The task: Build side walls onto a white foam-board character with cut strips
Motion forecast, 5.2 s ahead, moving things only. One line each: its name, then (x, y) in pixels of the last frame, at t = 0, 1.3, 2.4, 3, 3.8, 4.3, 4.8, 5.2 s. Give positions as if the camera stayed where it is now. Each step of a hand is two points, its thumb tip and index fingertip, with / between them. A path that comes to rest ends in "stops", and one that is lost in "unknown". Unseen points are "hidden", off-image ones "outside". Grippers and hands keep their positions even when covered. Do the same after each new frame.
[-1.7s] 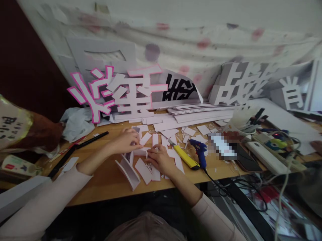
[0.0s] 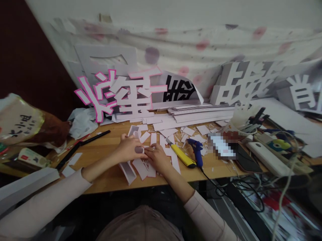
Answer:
yellow utility knife: (181, 155) (181, 155) (181, 155) (175, 146) (159, 161) (161, 161) stops
left hand: (147, 155)/(143, 151) (145, 154)/(143, 152) (141, 140)/(143, 144) (146, 141)/(145, 144) (149, 148)/(144, 148) stops
right hand: (143, 155)/(141, 155) (155, 154)/(149, 156) (156, 152)/(154, 147) (171, 148)/(175, 144) (157, 156)/(149, 153) stops

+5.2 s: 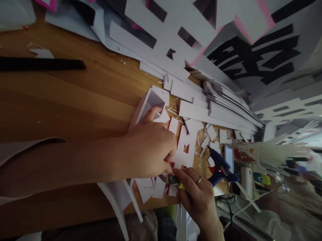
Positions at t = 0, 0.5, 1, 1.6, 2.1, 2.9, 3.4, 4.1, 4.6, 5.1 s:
yellow utility knife: (180, 183) (181, 182) (180, 180) (180, 178) (181, 178) (176, 176) (175, 174) (169, 169) (167, 167) (170, 172)
right hand: (182, 179)/(170, 169) (183, 178)/(171, 171) (181, 177)/(171, 170) (177, 178)/(171, 172) (175, 178)/(171, 170) (178, 175)/(171, 169) (174, 173)/(170, 167) (170, 169)/(166, 164) (170, 168)/(167, 164) (174, 170)/(167, 166)

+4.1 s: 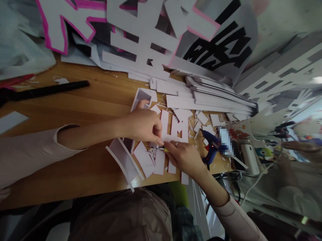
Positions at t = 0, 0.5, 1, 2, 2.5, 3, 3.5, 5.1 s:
yellow utility knife: (167, 151) (165, 150) (168, 152) (174, 155) (159, 155) (196, 150) (185, 147) (182, 149)
left hand: (164, 144)/(157, 142) (164, 145)/(157, 143) (163, 145)/(156, 142) (163, 145)/(154, 141) (163, 146)/(154, 142) (163, 145)/(154, 142) (164, 150)/(155, 142) unknown
right hand: (167, 149)/(165, 148) (168, 150)/(166, 148) (171, 150)/(166, 150) (171, 159)/(172, 155) (157, 155)/(154, 150) (188, 148)/(185, 141) (183, 146)/(186, 143) (179, 149)/(182, 144)

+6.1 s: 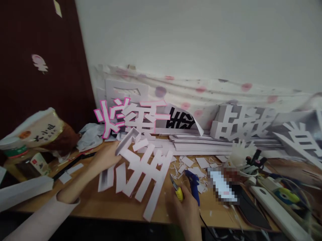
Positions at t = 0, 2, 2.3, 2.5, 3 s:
white foam-board character: (138, 167) (132, 184) (134, 181) stops
yellow utility knife: (179, 193) (154, 179) (156, 178) (172, 174) (174, 175)
left hand: (118, 155)/(122, 147) (121, 158)/(127, 150) (117, 144)/(120, 146) (112, 144)/(114, 147) (115, 148)/(116, 148)
right hand: (174, 188)/(172, 191) (152, 183)/(153, 183) (156, 181)/(157, 184) (170, 173)/(173, 179) (169, 175)/(175, 173)

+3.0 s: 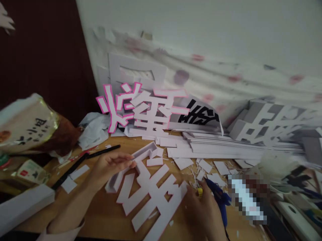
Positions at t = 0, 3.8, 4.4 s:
yellow utility knife: (200, 191) (194, 173) (194, 173)
right hand: (191, 186)/(195, 182) (261, 184)/(270, 182) (175, 170)/(178, 164)

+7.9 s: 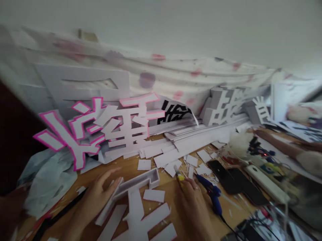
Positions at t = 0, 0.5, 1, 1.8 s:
white foam-board character: (135, 211) (142, 215) stops
yellow utility knife: (181, 179) (190, 187) (190, 181) (168, 152)
left hand: (120, 178)/(121, 171) (161, 158)/(157, 159) unknown
right hand: (183, 189)/(180, 182) (189, 196)/(184, 184) (182, 187)/(180, 173) (166, 156)/(166, 147)

